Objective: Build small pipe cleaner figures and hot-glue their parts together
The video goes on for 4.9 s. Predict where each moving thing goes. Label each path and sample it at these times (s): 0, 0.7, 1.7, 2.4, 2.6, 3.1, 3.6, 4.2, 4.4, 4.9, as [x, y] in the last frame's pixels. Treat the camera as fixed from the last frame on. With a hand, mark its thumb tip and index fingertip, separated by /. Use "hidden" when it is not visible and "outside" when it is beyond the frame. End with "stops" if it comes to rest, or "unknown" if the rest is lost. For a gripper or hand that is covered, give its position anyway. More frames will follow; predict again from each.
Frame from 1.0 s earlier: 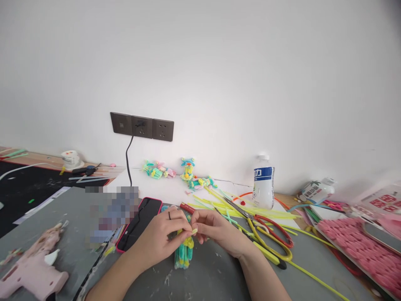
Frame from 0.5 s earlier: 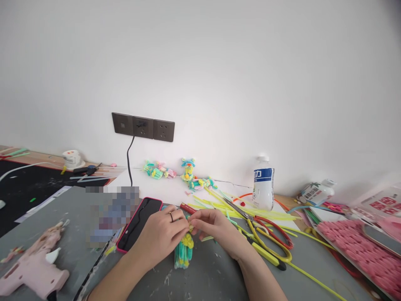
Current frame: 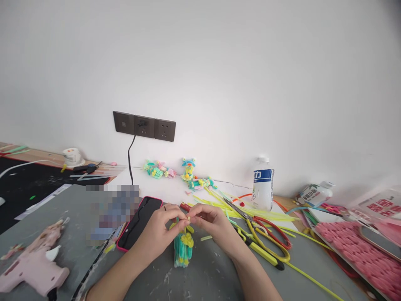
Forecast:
short yellow pipe cleaner piece: [189, 219] [187, 217] [183, 208] [187, 213] [188, 214] [183, 214] [185, 213] [185, 213] [186, 212] [188, 214]
left hand: [188, 219]/[185, 232] [188, 213]/[186, 229] [182, 209]/[183, 218] [186, 213]/[186, 223] [185, 211]/[186, 221] [184, 214]/[181, 214] [183, 214]/[182, 216] [182, 212]/[184, 212] [184, 213]/[185, 215] [187, 215]/[185, 225]
right hand: [190, 217]/[187, 220] [194, 214]/[188, 220] [187, 217]/[182, 218] [191, 208]/[186, 209] [192, 209]/[190, 212] [188, 210]/[188, 215] [189, 211]/[188, 217] [189, 211]/[188, 217] [191, 209]/[190, 215] [192, 210]/[187, 212]

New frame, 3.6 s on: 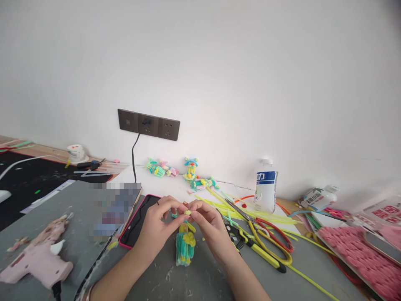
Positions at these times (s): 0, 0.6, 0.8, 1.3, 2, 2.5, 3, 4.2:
short yellow pipe cleaner piece: [187, 212] [188, 212] [189, 211] [191, 213] [192, 221] [194, 218] [192, 217] [196, 220]
black and yellow wire-stripper pliers: [243, 246] [243, 246] [243, 246] [243, 246] [243, 246] [243, 246] [243, 246] [276, 275]
left hand: [186, 213]/[185, 215] [185, 211]/[186, 211] [187, 212]/[187, 214] [190, 214]/[188, 224] [193, 218]/[189, 230] [193, 218]/[192, 230] [192, 217]/[189, 227] [196, 221]/[193, 229]
right hand: [192, 210]/[191, 216] [192, 210]/[191, 217] [194, 208]/[193, 215] [195, 209]/[190, 211] [195, 216]/[193, 221] [196, 216]/[193, 221] [195, 210]/[190, 213] [293, 280]/[251, 267]

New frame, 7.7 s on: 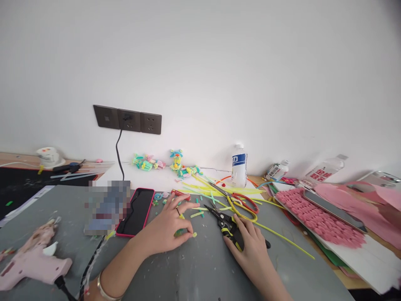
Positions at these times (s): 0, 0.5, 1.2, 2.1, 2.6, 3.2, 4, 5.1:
short yellow pipe cleaner piece: [194, 235] [184, 241] stops
short yellow pipe cleaner piece: [197, 215] [197, 215] [194, 214] [188, 203] [180, 197] [180, 198] stops
black and yellow wire-stripper pliers: [232, 229] [232, 231] [230, 220] stops
left hand: [190, 231]/[189, 238] [187, 214]/[193, 215] [174, 198]/[178, 200] [188, 208]/[185, 216] [183, 200]/[179, 210] [183, 203]/[178, 212] [173, 203]/[176, 211] [176, 206]/[178, 211]
right hand: [228, 234]/[231, 216] [228, 234]/[230, 215] [201, 209]/[199, 213] [188, 202]/[187, 206] [186, 198]/[184, 204] [189, 197]/[187, 202] [186, 208]/[185, 216] [186, 207]/[185, 214]

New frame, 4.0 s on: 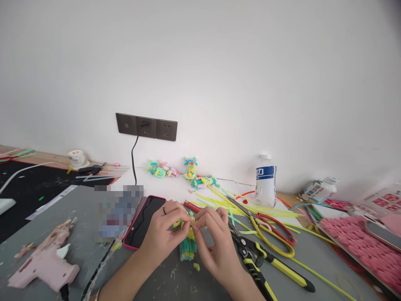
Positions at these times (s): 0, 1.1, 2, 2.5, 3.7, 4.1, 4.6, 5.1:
short yellow pipe cleaner piece: [192, 221] [193, 222] [192, 220] [195, 220] [200, 222] [198, 221] [197, 224] [198, 229]
left hand: [186, 217]/[188, 228] [189, 221]/[190, 228] [190, 216]/[189, 231] [191, 217]/[191, 232] [193, 223]/[190, 233] [193, 222]/[192, 231] [197, 222]/[192, 232] [196, 223]/[189, 238]
right hand: [200, 225]/[199, 235] [200, 225]/[199, 233] [198, 222]/[195, 228] [198, 220]/[200, 227] [200, 213]/[204, 226] [199, 218]/[199, 224] [196, 223]/[199, 232] [197, 224]/[201, 234]

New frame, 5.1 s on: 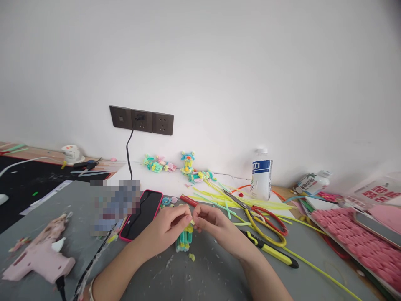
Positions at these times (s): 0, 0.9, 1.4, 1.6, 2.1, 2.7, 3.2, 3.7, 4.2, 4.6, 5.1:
short yellow pipe cleaner piece: [192, 221] [191, 211] [191, 210] [191, 211] [191, 215] [191, 212] [192, 211] [193, 210] [195, 215] stops
left hand: [192, 215]/[184, 230] [190, 210]/[180, 225] [190, 209]/[182, 225] [192, 209]/[183, 226] [190, 207]/[183, 225] [190, 207]/[184, 225] [191, 209]/[188, 225] [191, 211]/[189, 227] [192, 213]/[190, 232] stops
right hand: [192, 217]/[196, 226] [194, 209]/[193, 215] [193, 212]/[191, 214] [194, 213]/[191, 216] [198, 213]/[193, 218] [198, 210]/[197, 221] [197, 212]/[198, 225] [195, 210]/[199, 221] [196, 214]/[197, 220] [196, 215]/[199, 220] [197, 217]/[196, 218]

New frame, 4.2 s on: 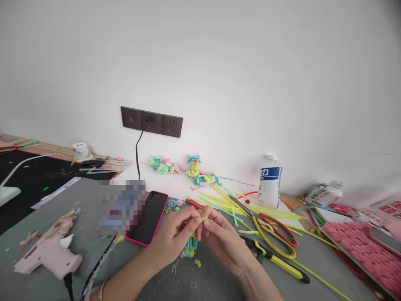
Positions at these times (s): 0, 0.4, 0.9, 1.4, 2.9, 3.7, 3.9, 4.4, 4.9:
short yellow pipe cleaner piece: [203, 219] [204, 220] [204, 222] [204, 226] [200, 214] [201, 214] [203, 214] [205, 223] [210, 239]
black and yellow wire-stripper pliers: [262, 253] [262, 253] [262, 253] [262, 253] [262, 253] [293, 268] [324, 286] [249, 271] [238, 291]
left hand: [200, 217]/[197, 236] [202, 218]/[199, 237] [202, 218]/[196, 237] [201, 220]/[198, 240] [200, 215]/[197, 225] [201, 217]/[196, 226] [201, 218]/[197, 226] [203, 224]/[200, 234] [210, 239]/[206, 251]
right hand: [205, 219]/[205, 224] [205, 220]/[207, 225] [206, 222]/[204, 223] [204, 225]/[205, 227] [230, 208]/[226, 211] [300, 295]/[290, 293] outside/[285, 275] [238, 277]/[236, 259] outside

